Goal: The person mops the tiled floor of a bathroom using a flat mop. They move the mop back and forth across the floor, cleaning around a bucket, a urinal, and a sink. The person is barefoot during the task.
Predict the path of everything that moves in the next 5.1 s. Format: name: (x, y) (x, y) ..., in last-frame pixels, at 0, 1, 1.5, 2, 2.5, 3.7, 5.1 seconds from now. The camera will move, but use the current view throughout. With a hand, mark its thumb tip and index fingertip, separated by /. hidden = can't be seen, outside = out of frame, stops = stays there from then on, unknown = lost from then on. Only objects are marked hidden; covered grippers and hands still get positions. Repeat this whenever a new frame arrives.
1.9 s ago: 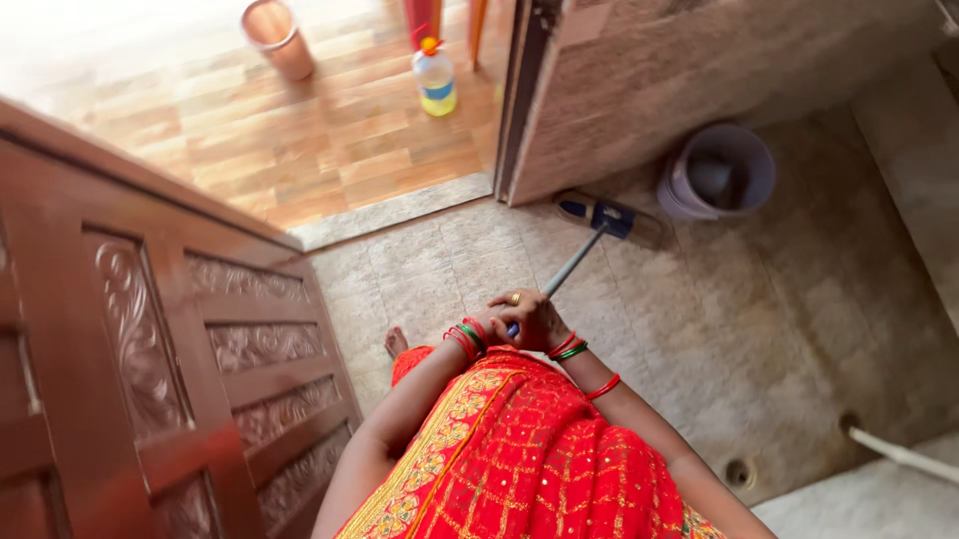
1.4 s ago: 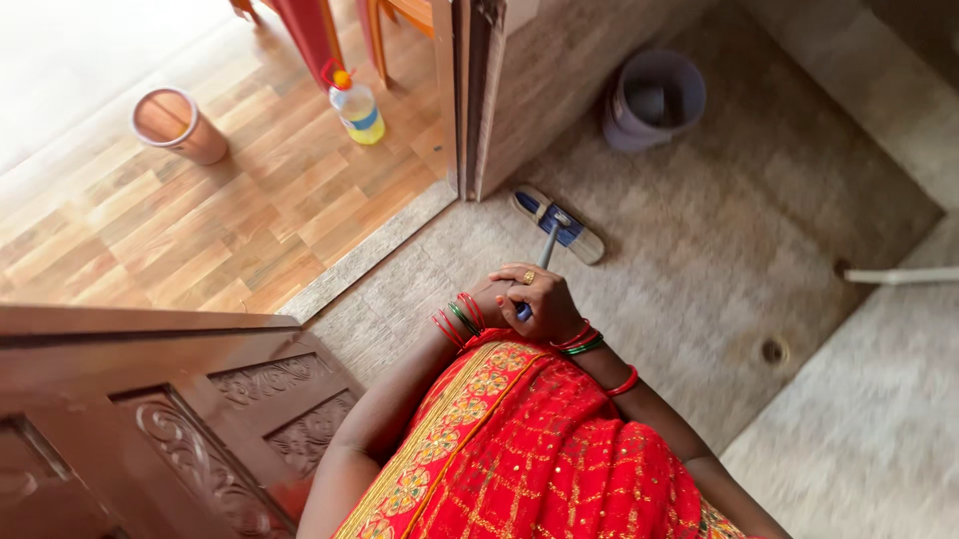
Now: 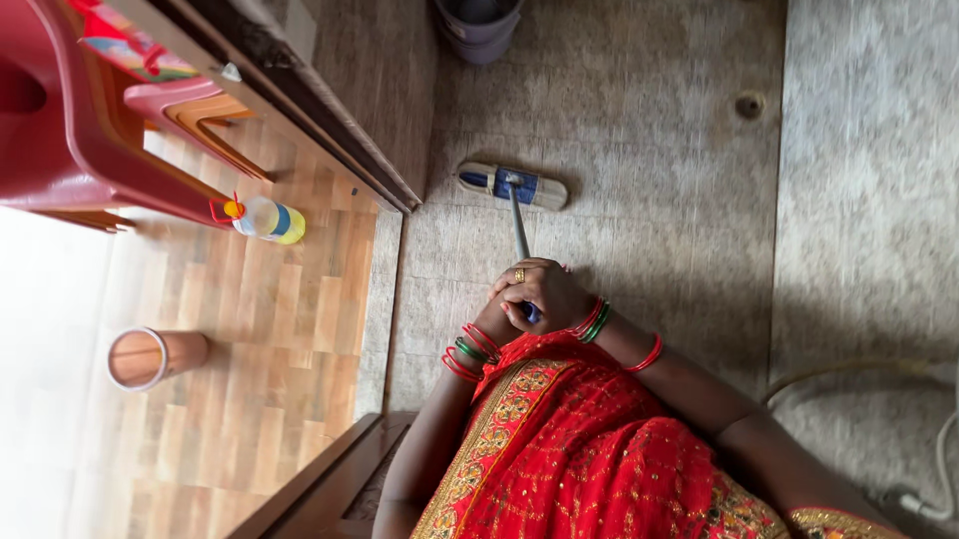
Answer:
blue flat mop with grey handle: (512, 189) (534, 114) (557, 174) (574, 143) (565, 144) (575, 110) (553, 95)
left hand: (533, 315)/(540, 298) (507, 267)/(517, 233) (517, 283)/(529, 274) (543, 279)/(550, 270) (541, 282)/(538, 277) (592, 261)/(596, 251) (513, 248)/(521, 245)
right hand: (510, 310)/(511, 306) (480, 275)/(479, 269) (489, 289)/(496, 293) (528, 288)/(531, 289) (525, 297)/(539, 301) (574, 255)/(586, 258) (497, 217)/(501, 218)

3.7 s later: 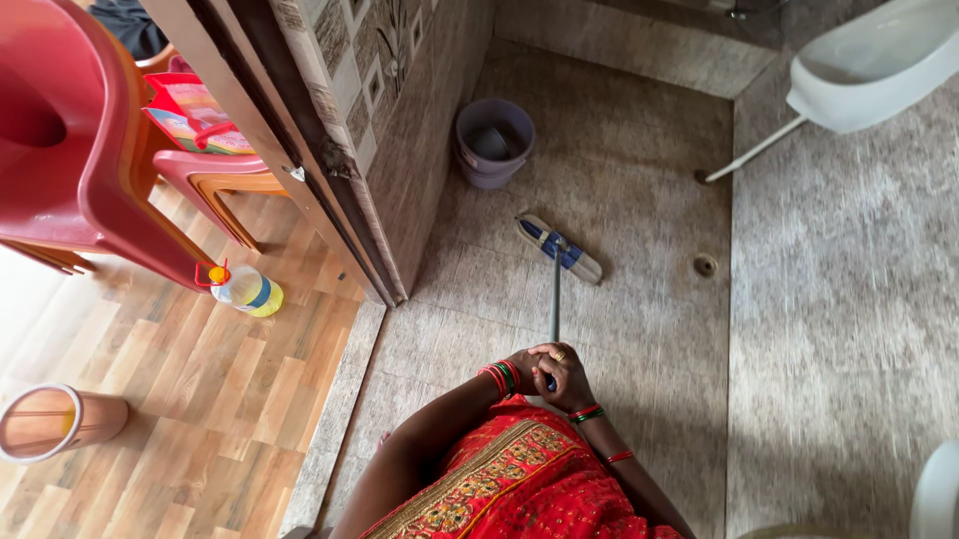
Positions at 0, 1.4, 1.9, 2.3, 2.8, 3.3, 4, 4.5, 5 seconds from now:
blue flat mop with grey handle: (557, 252) (542, 238) (512, 252) (530, 251) (546, 241) (509, 236) (530, 242) (488, 249) (464, 266)
left hand: (551, 384)/(556, 377) (482, 357)/(490, 356) (475, 374)/(480, 372) (482, 370)/(481, 371) (484, 358)/(492, 356) (498, 355)/(495, 353) (486, 361)/(491, 354) (476, 387)/(486, 381) (488, 436)/(492, 431)
right hand: (536, 369)/(546, 374) (476, 319)/(479, 322) (471, 324)/(477, 344) (480, 328)/(489, 348) (476, 326)/(484, 333) (502, 296)/(500, 313) (486, 332)/(489, 311) (482, 344)/(473, 326) (479, 401)/(472, 387)

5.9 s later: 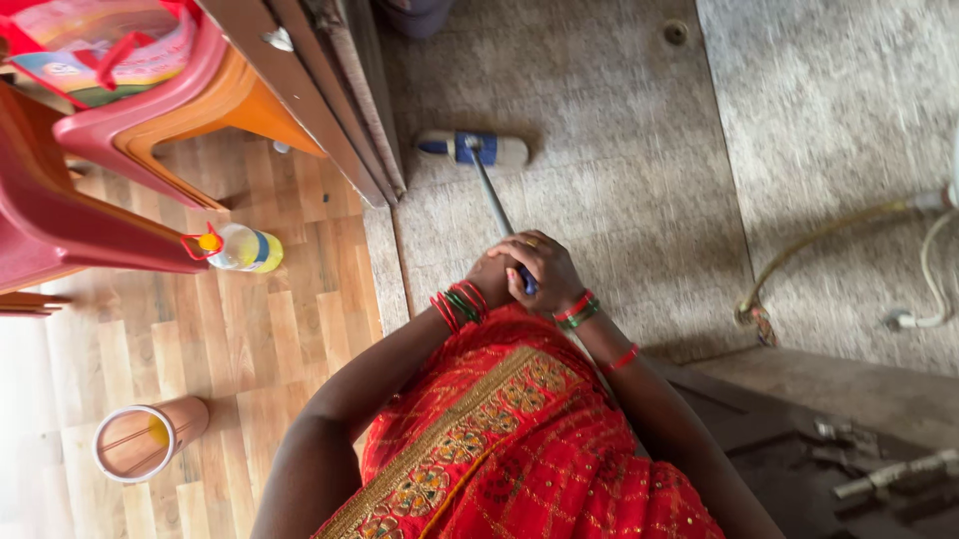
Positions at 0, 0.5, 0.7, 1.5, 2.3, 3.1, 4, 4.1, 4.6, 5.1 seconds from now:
blue flat mop with grey handle: (474, 151) (457, 94) (461, 46) (427, 44) outside (480, 8) outside (488, 4) (502, 7) outside
left hand: (525, 283)/(532, 267) (467, 271)/(471, 268) (448, 249)/(453, 249) (396, 203)/(414, 187) (436, 155)/(442, 161) (423, 167)/(439, 165) (434, 137)/(453, 125) (430, 140)/(453, 129) (437, 171)/(450, 173) (439, 155)/(444, 163)
right hand: (508, 269)/(496, 252) (451, 238)/(442, 222) (436, 221)/(424, 194) (368, 156)/(361, 132) (427, 107)/(419, 79) (416, 115)/(411, 99) (424, 80)/(420, 56) (422, 74)/(417, 50) (437, 121)/(434, 92) (434, 110)/(432, 82)

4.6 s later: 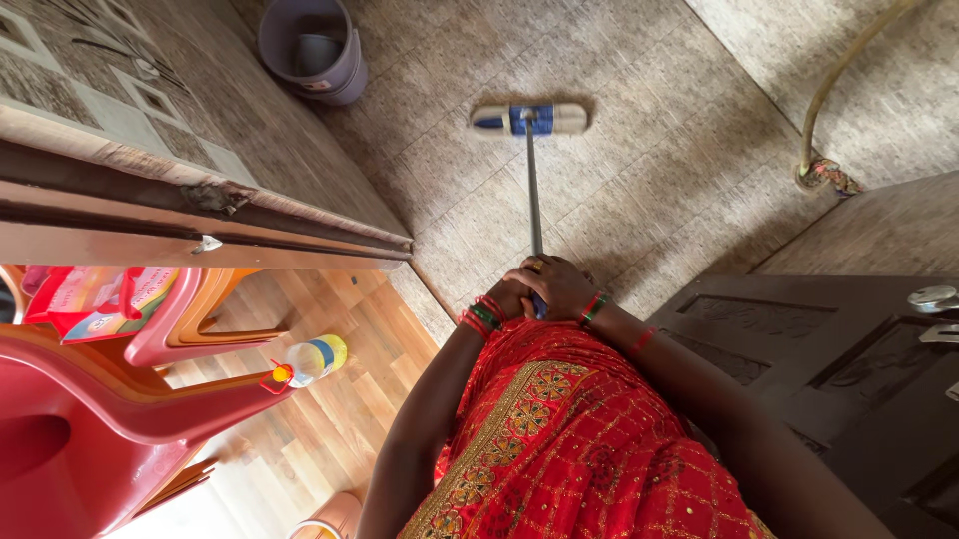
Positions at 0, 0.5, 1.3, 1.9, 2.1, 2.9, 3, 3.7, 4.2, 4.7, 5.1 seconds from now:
blue flat mop with grey handle: (529, 123) (530, 113) (540, 132) (539, 90) (526, 140) (500, 120) (494, 95) (497, 202) (471, 149) (460, 135) (471, 207)
left hand: (533, 302)/(546, 295) (529, 293)/(536, 292) (541, 307)/(555, 289) (529, 266)/(536, 256) (552, 285)/(553, 274) (545, 289)/(553, 276) (530, 277)/(538, 262) (559, 313)/(567, 292) (545, 289)/(546, 283) (531, 276)/(531, 270) (540, 310)/(543, 293)
right hand: (525, 300)/(508, 274) (518, 296)/(503, 268) (530, 305)/(514, 284) (535, 276)/(521, 245) (538, 307)/(520, 280) (543, 297)/(526, 275) (535, 286)/(516, 259) (552, 334)/(520, 322) (541, 294)/(518, 280) (528, 293)/(500, 270) (528, 334)/(501, 318)

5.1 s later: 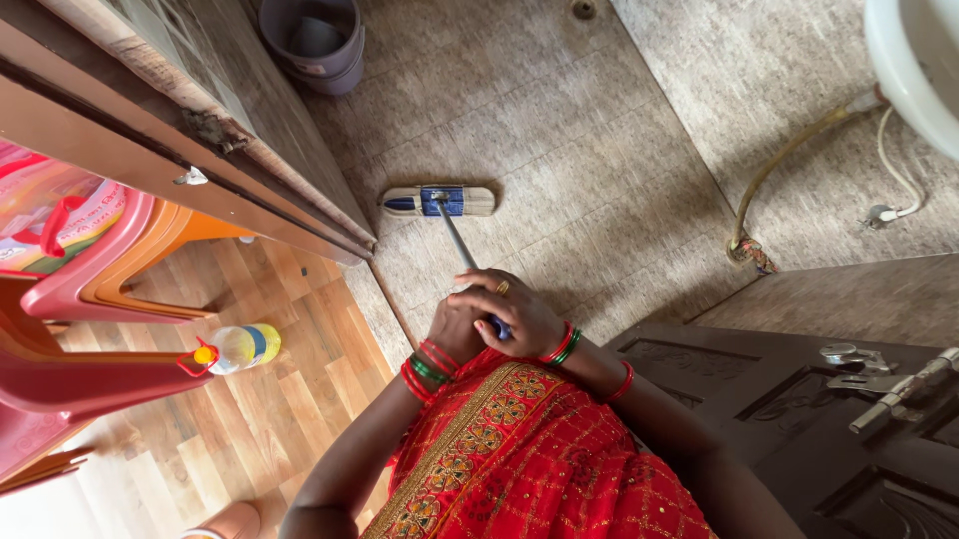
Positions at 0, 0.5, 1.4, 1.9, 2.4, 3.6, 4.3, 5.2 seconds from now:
blue flat mop with grey handle: (441, 202) (424, 165) (456, 206) (455, 180) (452, 119) (479, 92) (495, 147) (494, 32)
left hand: (492, 316)/(497, 301) (480, 294)/(475, 281) (466, 329)/(474, 316) (463, 294)/(475, 285) (465, 280)/(474, 265) (460, 263)/(474, 254) (467, 270)/(480, 258) (469, 229)/(484, 218)
right hand: (480, 325)/(456, 304) (469, 312)/(444, 304) (449, 325)/(428, 307) (460, 300)/(438, 288) (457, 278)/(436, 255) (449, 267)/(431, 237) (455, 266)/(440, 242) (463, 229)/(447, 201)

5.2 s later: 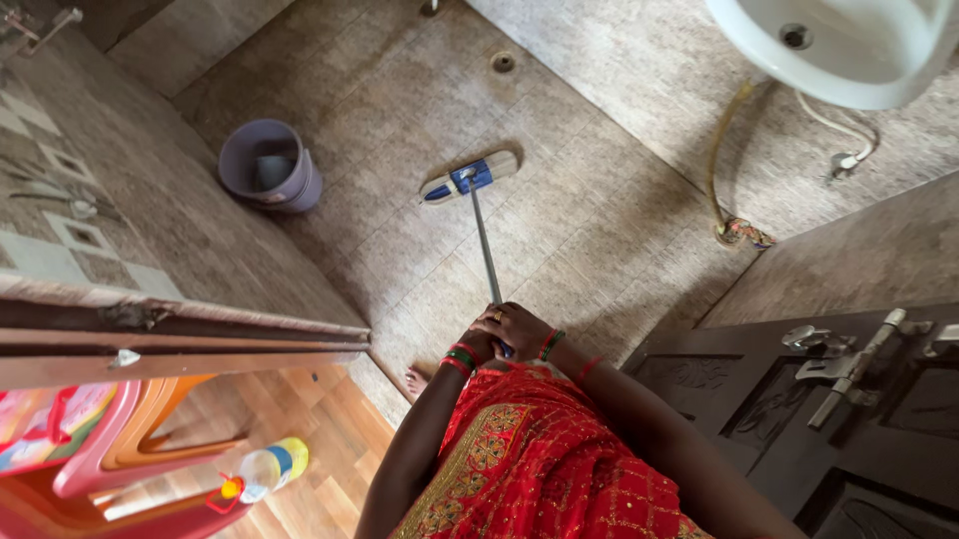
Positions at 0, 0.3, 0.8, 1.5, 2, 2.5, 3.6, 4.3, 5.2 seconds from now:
blue flat mop with grey handle: (470, 178) (477, 198) (508, 228) (492, 116) (506, 216) (496, 218) (460, 234) (412, 153) (445, 246)
left hand: (502, 342)/(512, 327) (500, 332)/(510, 319) (529, 326)/(537, 318) (514, 293)/(510, 283) (535, 303)/(538, 285) (560, 323)/(568, 310) (556, 306)/(554, 299) (512, 289)/(505, 271) (531, 319)/(536, 311)
right hand: (494, 347)/(472, 326) (490, 345)/(470, 325) (534, 355)/(510, 351) (518, 302)/(496, 276) (535, 335)/(517, 322) (545, 354)/(555, 353) (547, 337)/(537, 332) (496, 303)/(507, 298) (516, 356)/(523, 354)

